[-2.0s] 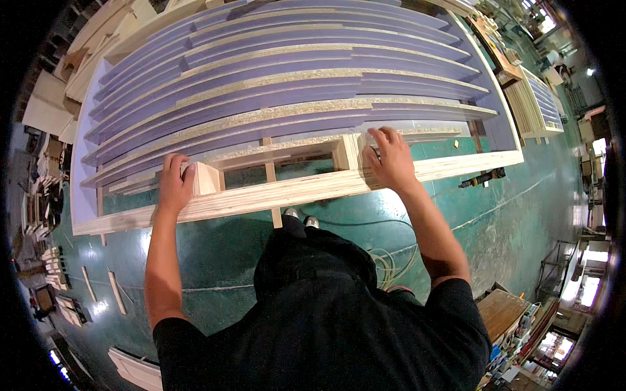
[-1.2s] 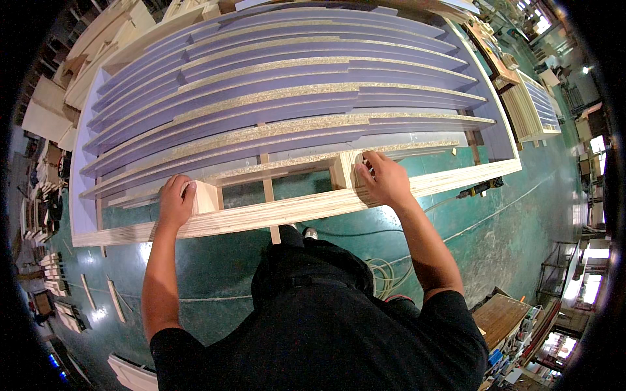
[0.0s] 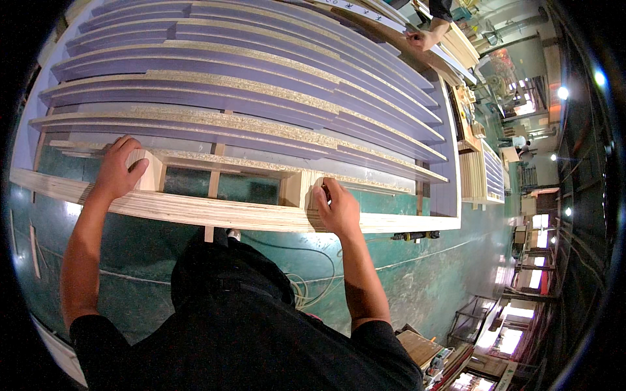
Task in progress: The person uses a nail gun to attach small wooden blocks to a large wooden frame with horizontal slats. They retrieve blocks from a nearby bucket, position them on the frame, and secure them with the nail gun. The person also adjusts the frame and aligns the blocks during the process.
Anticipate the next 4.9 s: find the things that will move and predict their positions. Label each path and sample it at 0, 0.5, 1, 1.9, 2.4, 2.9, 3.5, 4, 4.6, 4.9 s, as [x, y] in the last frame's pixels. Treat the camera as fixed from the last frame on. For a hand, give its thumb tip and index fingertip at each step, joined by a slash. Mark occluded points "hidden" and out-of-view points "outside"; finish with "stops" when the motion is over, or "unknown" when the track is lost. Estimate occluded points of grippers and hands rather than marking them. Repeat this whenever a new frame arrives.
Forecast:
left hand: [141, 163]/[138, 150] [141, 162]/[136, 149] [141, 160]/[137, 148] [142, 161]/[137, 148] [142, 160]/[136, 148] [142, 160]/[137, 148] [142, 160]/[136, 149] [141, 160]/[136, 148] [184, 168]/[177, 149] [280, 195]/[265, 183]
right hand: [316, 190]/[323, 185] [315, 190]/[322, 185] [315, 190]/[323, 185] [316, 188]/[322, 184] [316, 188]/[322, 185] [315, 188]/[322, 184] [315, 188]/[322, 184] [314, 189]/[321, 185] [348, 203]/[347, 189] [398, 133]/[399, 122]

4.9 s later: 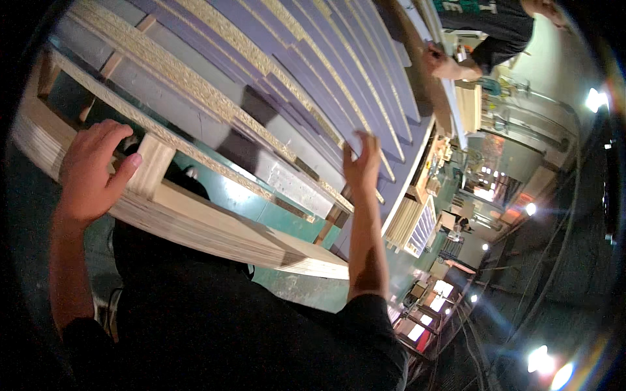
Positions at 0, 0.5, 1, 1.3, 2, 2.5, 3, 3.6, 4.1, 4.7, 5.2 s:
left hand: [128, 155]/[120, 130] [129, 172]/[114, 169] [131, 176]/[110, 171] [133, 174]/[112, 169] [135, 165]/[117, 164] [152, 152]/[138, 131] [152, 159]/[142, 137] [154, 153]/[147, 134] [146, 152]/[138, 139] [147, 155]/[134, 146] [162, 150]/[159, 120]
right hand: [344, 145]/[354, 133] [346, 113]/[354, 106] [348, 101]/[352, 107] [343, 90]/[344, 99] [415, 157]/[402, 150] outside [207, 246]/[186, 216] [203, 152]/[211, 130] [185, 190]/[192, 182] [184, 189]/[190, 180] [205, 184]/[207, 149]

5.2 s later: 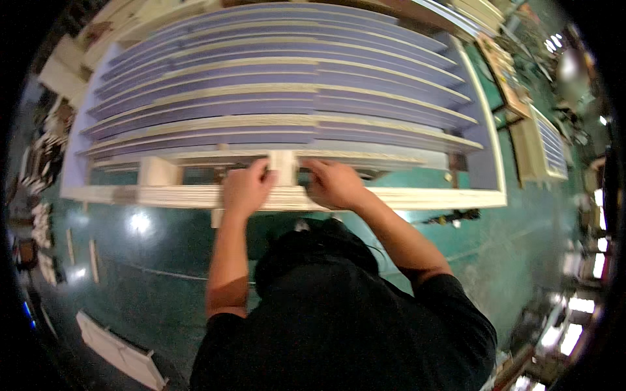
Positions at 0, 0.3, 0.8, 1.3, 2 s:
left hand: [278, 176]/[268, 167] [287, 169]/[277, 154] stops
right hand: [316, 186]/[305, 166] [322, 181]/[309, 157] [326, 180]/[311, 151] [324, 185]/[308, 156] [325, 188]/[309, 157]

